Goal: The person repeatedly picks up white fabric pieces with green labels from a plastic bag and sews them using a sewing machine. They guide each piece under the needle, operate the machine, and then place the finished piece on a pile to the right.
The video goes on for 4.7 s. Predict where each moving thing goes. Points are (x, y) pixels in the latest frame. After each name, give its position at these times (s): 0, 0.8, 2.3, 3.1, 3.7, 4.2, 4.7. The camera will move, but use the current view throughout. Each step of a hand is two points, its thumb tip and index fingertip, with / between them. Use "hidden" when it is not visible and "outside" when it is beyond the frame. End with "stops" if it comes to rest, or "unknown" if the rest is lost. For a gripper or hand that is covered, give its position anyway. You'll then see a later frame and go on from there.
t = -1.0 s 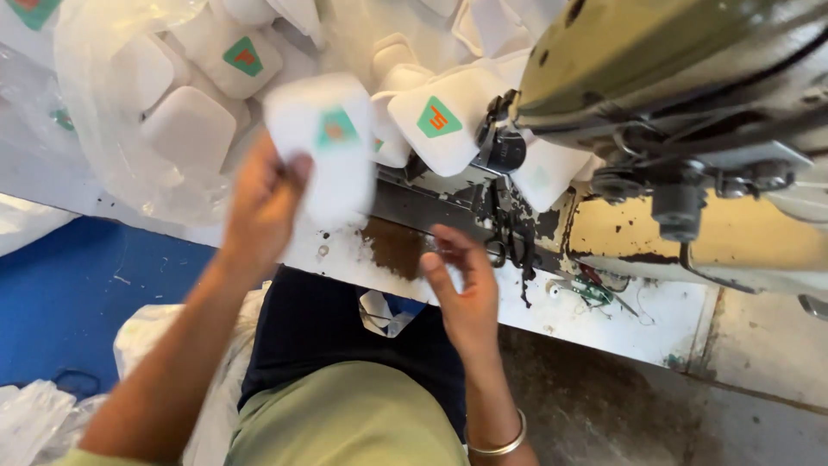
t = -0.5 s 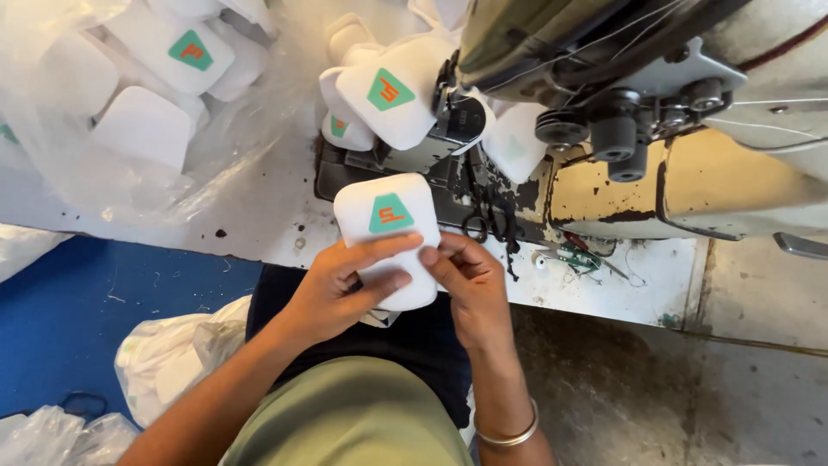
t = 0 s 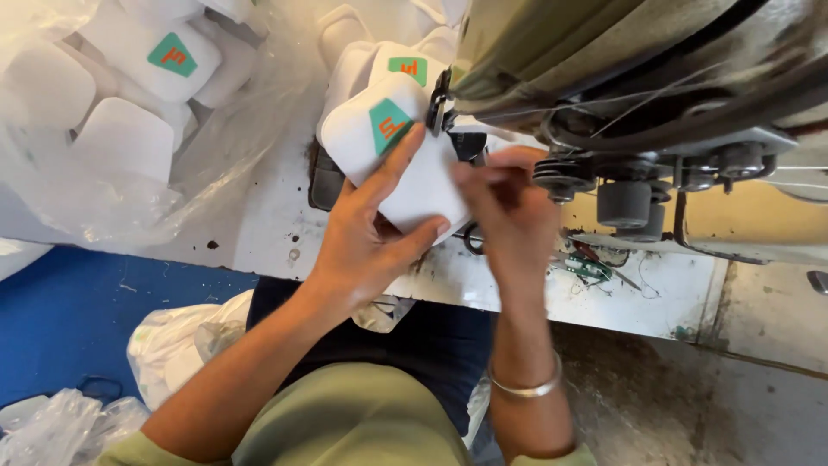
white fabric piece with green label: (395, 158) (390, 116) (366, 140) (379, 113) stops
white fabric piece with green label: (123, 148) (123, 148) (123, 148) (89, 155) (367, 280) (357, 300) (388, 235)
left hand: (441, 226)/(415, 130) (389, 192)/(416, 94) (391, 200)/(375, 145) (119, 192)/(49, 151) (308, 360)/(317, 334) (323, 335)/(301, 268) (418, 302)/(413, 238)
right hand: (480, 173)/(521, 165) (458, 187)/(464, 186) (439, 167)/(465, 174) (652, 272)/(676, 276) (364, 333)/(366, 281) (388, 332)/(381, 311) (435, 245)/(433, 220)

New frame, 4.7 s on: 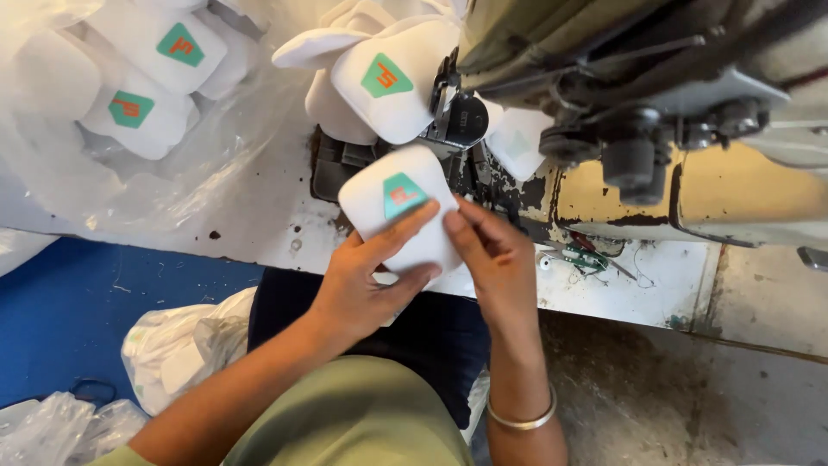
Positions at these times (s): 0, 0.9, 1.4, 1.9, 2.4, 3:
white fabric piece with green label: (401, 214) (376, 85) (383, 35) (354, 43) (373, 102) (379, 65)
left hand: (434, 275)/(431, 207) (398, 183)/(412, 86) (394, 120)/(434, 32) (346, 95)/(313, 54) (400, 187)/(385, 146) (385, 101)/(390, 63)
right hand: (451, 220)/(448, 196) (749, 224)/(765, 234) (432, 129)/(458, 159) (434, 129)/(464, 156) (436, 139)/(463, 164) (721, 253)/(770, 269)

